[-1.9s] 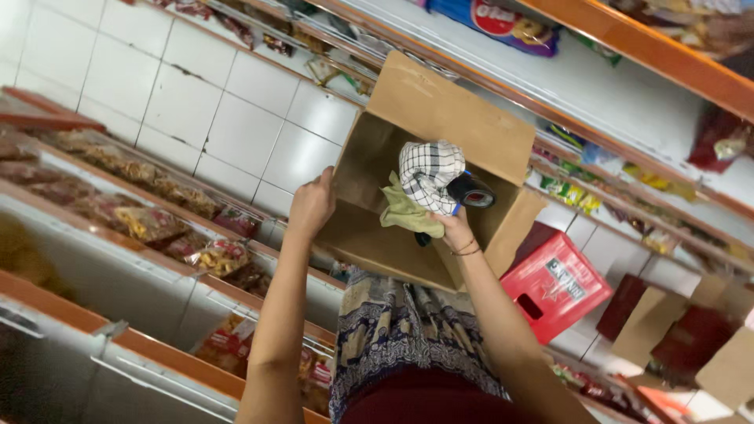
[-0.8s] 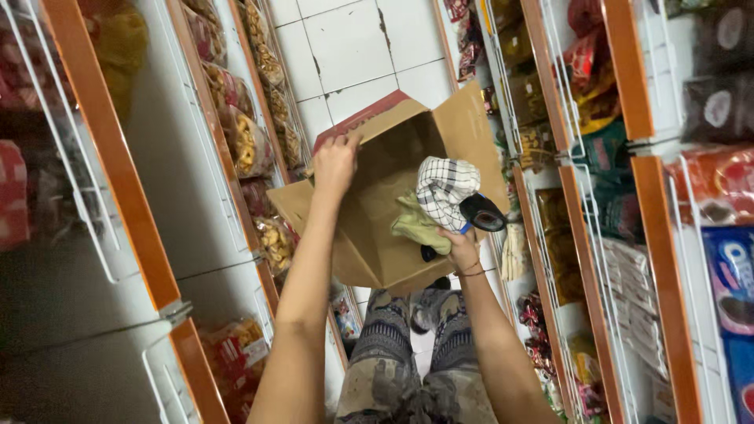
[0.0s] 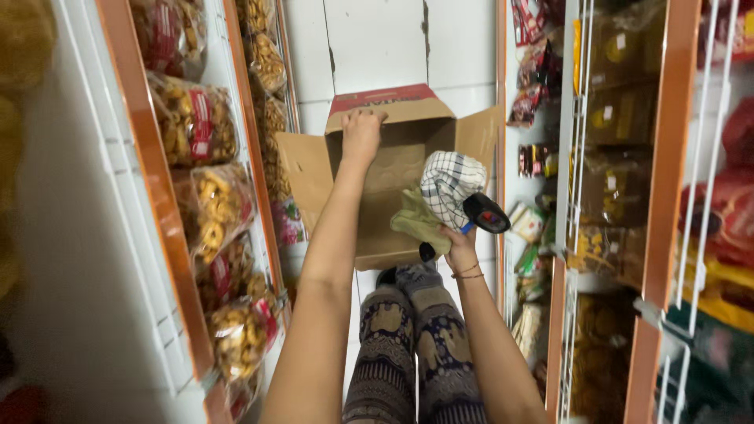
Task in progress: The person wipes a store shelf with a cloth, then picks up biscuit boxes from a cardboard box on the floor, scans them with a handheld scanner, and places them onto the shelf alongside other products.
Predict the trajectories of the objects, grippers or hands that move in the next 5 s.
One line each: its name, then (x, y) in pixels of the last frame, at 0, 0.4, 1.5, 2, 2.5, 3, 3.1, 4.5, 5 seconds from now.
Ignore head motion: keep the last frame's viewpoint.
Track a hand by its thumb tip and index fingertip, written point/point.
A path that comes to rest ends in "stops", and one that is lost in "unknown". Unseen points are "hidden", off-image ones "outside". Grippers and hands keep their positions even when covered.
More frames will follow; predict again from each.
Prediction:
empty cardboard box: (389, 177) (415, 192) (388, 162) (388, 162) (388, 162) (388, 162) (388, 162) hidden hidden
white checkered cloth: (450, 185) (459, 186) (446, 163) (480, 155) (600, 212) outside outside outside outside
green cloth: (418, 220) (421, 219) (403, 197) (429, 193) (522, 237) outside outside outside outside
black handheld barcode scanner: (481, 217) (483, 219) (468, 205) (508, 207) (617, 283) outside outside outside outside
left hand: (374, 126)/(384, 118) (387, 130)/(396, 114) (394, 174)/(400, 153) (428, 172)/(443, 140) (550, 227)/(579, 175) outside outside outside outside
right hand: (440, 229)/(450, 203) (441, 227)/(439, 209) (424, 208)/(436, 184) (445, 204)/(465, 177) (531, 253)/(559, 222) outside outside outside outside

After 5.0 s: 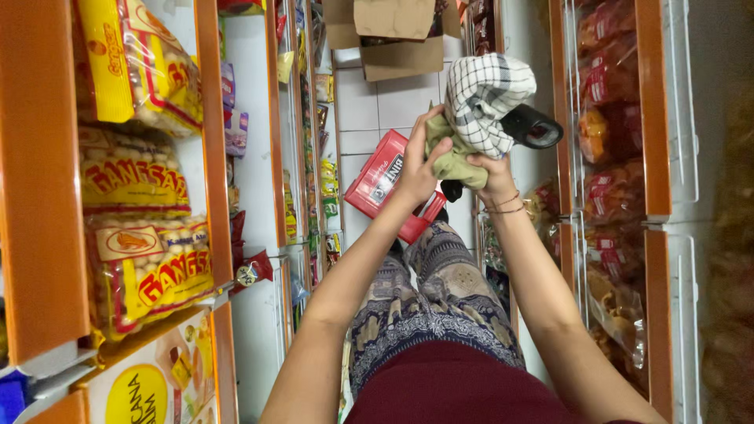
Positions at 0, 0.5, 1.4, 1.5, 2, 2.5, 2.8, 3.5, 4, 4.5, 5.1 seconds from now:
white checkered cloth: (485, 100) (496, 83) (512, 49) (510, 43) (480, 62) (472, 58) (494, 59) (472, 45) (445, 53) (424, 46) (424, 46)
green cloth: (454, 155) (486, 142) (490, 111) (487, 106) (474, 111) (443, 99) (418, 88) hidden hidden (429, 90) (429, 90)
black handheld barcode scanner: (529, 127) (554, 90) (569, 59) (564, 55) (525, 76) (524, 71) (547, 57) (513, 53) (525, 40) (550, 31) (504, 24)
green spray bottle: hidden hidden hidden hidden hidden hidden hidden (489, 92) (494, 78) (499, 67) (477, 68)
left hand: (449, 141)/(442, 109) (471, 131)/(458, 100) (445, 146)/(430, 127) (459, 139)/(436, 115) (490, 121)/(465, 98) (447, 101)/(441, 94) (430, 94)/(415, 90) (441, 86)/(441, 71) (486, 78)/(461, 47) (497, 85)/(481, 58) (441, 91)/(445, 83)
right hand: (470, 160)/(470, 127) (493, 140)/(479, 112) (505, 109)/(490, 86) (501, 103)/(484, 87) (479, 113)/(467, 106) (487, 98)/(483, 87) (509, 88)/(512, 70) (488, 85)/(491, 65) (506, 69)/(495, 57) (521, 65)/(496, 36) (495, 55)/(518, 28)

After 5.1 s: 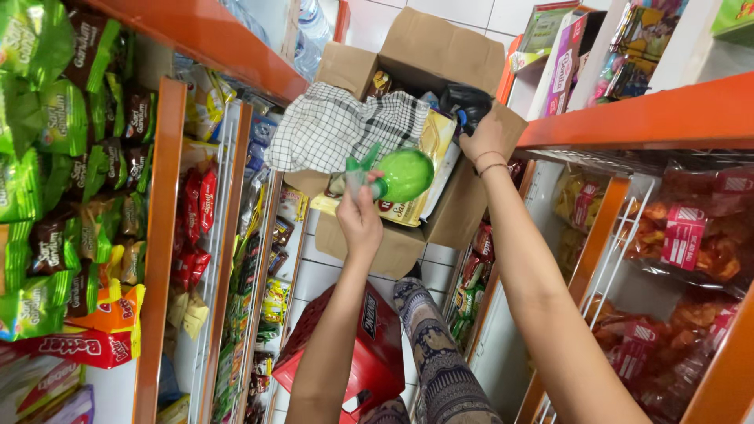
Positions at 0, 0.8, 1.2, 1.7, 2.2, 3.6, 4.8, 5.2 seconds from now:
white checkered cloth: (342, 130) (342, 130) (342, 130) (335, 132) (403, 140) (432, 184) (406, 236) (400, 243)
green cloth: (337, 185) (337, 185) (337, 185) (337, 185) (337, 185) (337, 185) (334, 309) (338, 316)
black handheld barcode scanner: (467, 108) (467, 116) (467, 118) (465, 121) (465, 121) (465, 121) (413, 178) (409, 183)
green spray bottle: (398, 174) (434, 82) (431, 94) (425, 85) (425, 85) (425, 85) (358, 178) (355, 188)
cardboard box of biscuit packs: (401, 144) (401, 144) (401, 144) (401, 144) (404, 138) (406, 173) (382, 252) (380, 255)
yellow Roma Sandwich biscuit pack: (422, 171) (422, 171) (422, 171) (422, 171) (422, 171) (422, 171) (397, 337) (399, 348)
left hand: (366, 183)/(375, 172) (432, 112)/(438, 90) (433, 114)/(440, 97) (374, 99)/(354, 72) (403, 152)/(396, 139) (348, 173)/(351, 162) (325, 268)/(322, 256) (327, 274)/(321, 266)
right hand: (462, 134)/(490, 110) (452, 152)/(474, 123) (455, 153)/(478, 128) (470, 173)/(484, 152) (459, 181)/(484, 158) (459, 190)/(466, 181) (440, 236)/(436, 220) (439, 238)/(440, 224)

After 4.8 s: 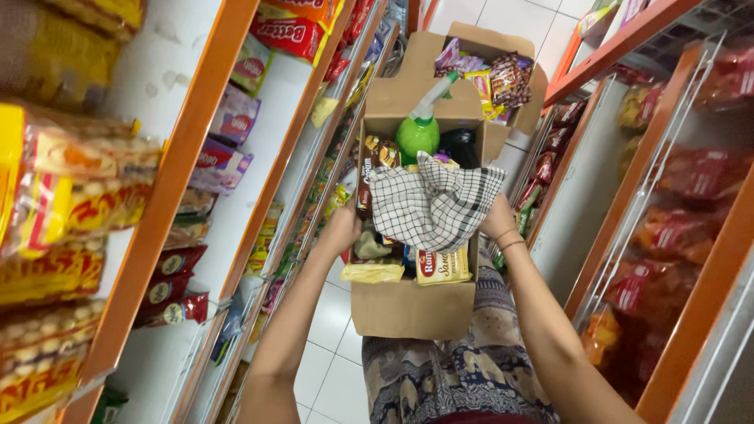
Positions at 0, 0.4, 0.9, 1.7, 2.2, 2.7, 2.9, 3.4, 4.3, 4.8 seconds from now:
white checkered cloth: (434, 203) (426, 209) (428, 212) (431, 211) (434, 208) (427, 216) (412, 206) (358, 190) (433, 213) (410, 219)
green cloth: (371, 245) (370, 255) (365, 248) (362, 232) (360, 223) (350, 223) (350, 223) (350, 223) (350, 223) (350, 215)
black handheld barcode scanner: (459, 146) (453, 150) (463, 153) (484, 165) (474, 168) (466, 188) stops
green spray bottle: (418, 133) (411, 143) (420, 143) (442, 145) (430, 148) (424, 175) stops
cardboard box of biscuit packs: (418, 206) (415, 209) (416, 197) (424, 194) (421, 191) (399, 195) stops
yellow Roma Sandwich biscuit pack: (443, 259) (440, 269) (430, 272) (419, 275) (399, 281) (383, 293) (383, 293) (415, 251) (486, 317) (430, 363)
left hand: (355, 218)/(354, 207) (354, 224)/(350, 216) (353, 218)/(352, 192) (355, 201)/(353, 173) (363, 198)/(356, 177) (410, 238)/(405, 194) (411, 254)/(425, 206) (350, 207)/(339, 179) (423, 221)/(427, 203) (349, 214)/(346, 210)
right hand: (466, 207)/(465, 192) (464, 208)/(466, 197) (465, 216)/(466, 205) (465, 224)/(470, 216) (468, 218)/(473, 213) (444, 228)/(464, 208) (425, 233)/(423, 223) (414, 222)/(460, 211) (532, 271)/(516, 241) (518, 258)/(485, 235)

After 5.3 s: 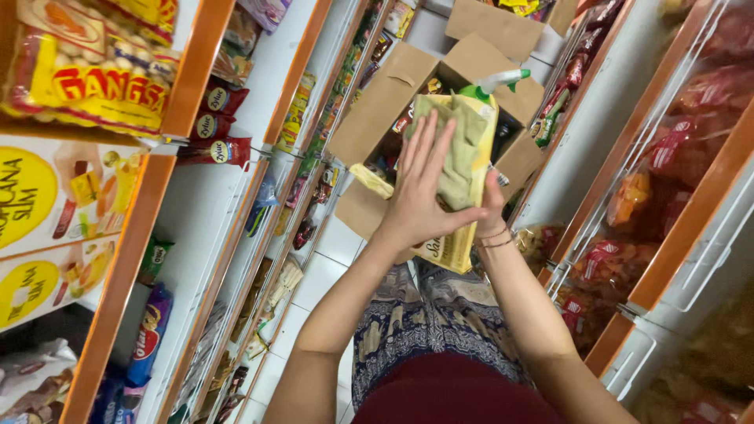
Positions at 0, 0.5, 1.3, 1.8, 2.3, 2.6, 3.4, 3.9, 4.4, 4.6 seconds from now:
white checkered cloth: (452, 148) (452, 148) (452, 148) (452, 148) (452, 148) (452, 148) (452, 148) (449, 167) (474, 191) (454, 141)
green cloth: (457, 147) (347, 108) (354, 198) (420, 238) (415, 150) (444, 190) (407, 118) (390, 136) stops
yellow Roma Sandwich biscuit pack: (454, 188) (328, 264) (404, 190) (356, 217) (329, 252) (367, 247) (524, 185) (520, 179) (507, 158) (508, 190)
left hand: (476, 198)/(441, 127) (391, 127)/(386, 83) (364, 224)/(350, 167) (450, 279)/(458, 238) (419, 172)/(422, 132) (448, 207)/(465, 189) (427, 147)/(408, 110) (438, 179)/(448, 147) (491, 249)/(496, 175) (465, 200)/(465, 133)
right hand: (495, 169)/(452, 143) (470, 159)/(428, 135) (539, 139)/(474, 78) (483, 131)/(432, 107) (478, 159)/(434, 139) (493, 173)/(445, 155) (533, 228)/(500, 204) (534, 230)/(505, 202) (498, 207)/(465, 182) (482, 210)/(445, 192)

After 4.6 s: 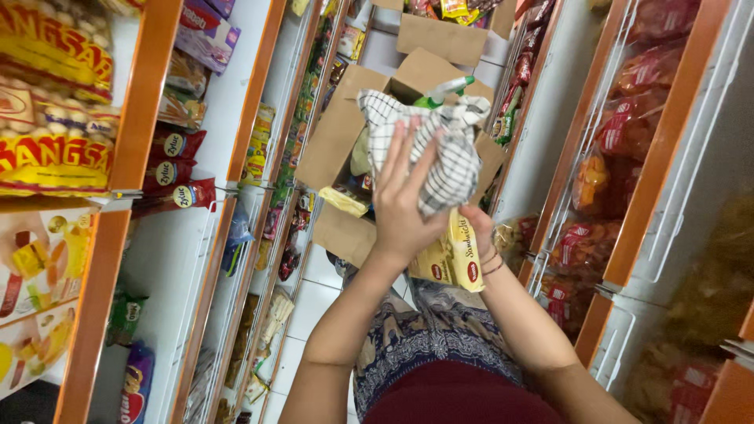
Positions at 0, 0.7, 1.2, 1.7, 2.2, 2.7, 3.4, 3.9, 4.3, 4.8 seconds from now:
white checkered cloth: (424, 147) (437, 205) (368, 246) (391, 241) (322, 129) (370, 135) (412, 172) (411, 152) stops
black handheld barcode scanner: (444, 139) (444, 139) (444, 139) (444, 139) (444, 139) (444, 139) (444, 139) (454, 125) (459, 119) (462, 115)
yellow Roma Sandwich biscuit pack: (445, 218) (426, 163) (434, 173) (399, 152) (380, 207) (404, 223) (506, 214) (464, 173) (477, 170) (499, 190)
left hand: (449, 201)/(433, 137) (447, 258)/(458, 209) (370, 262)/(379, 224) (403, 257)/(406, 238) (363, 179)/(335, 132) (400, 175)/(375, 139) (432, 201)/(409, 163) (438, 176)/(426, 159) (398, 143)/(425, 141) (437, 154)/(415, 129)
right hand: (470, 204)/(432, 193) (454, 193)/(422, 183) (471, 185)/(421, 141) (440, 159)/(404, 145) (409, 179)/(373, 188) (425, 200)/(404, 205) (508, 210)/(513, 192) (476, 205)/(528, 165) (508, 203)/(513, 182) (521, 220)/(527, 204)

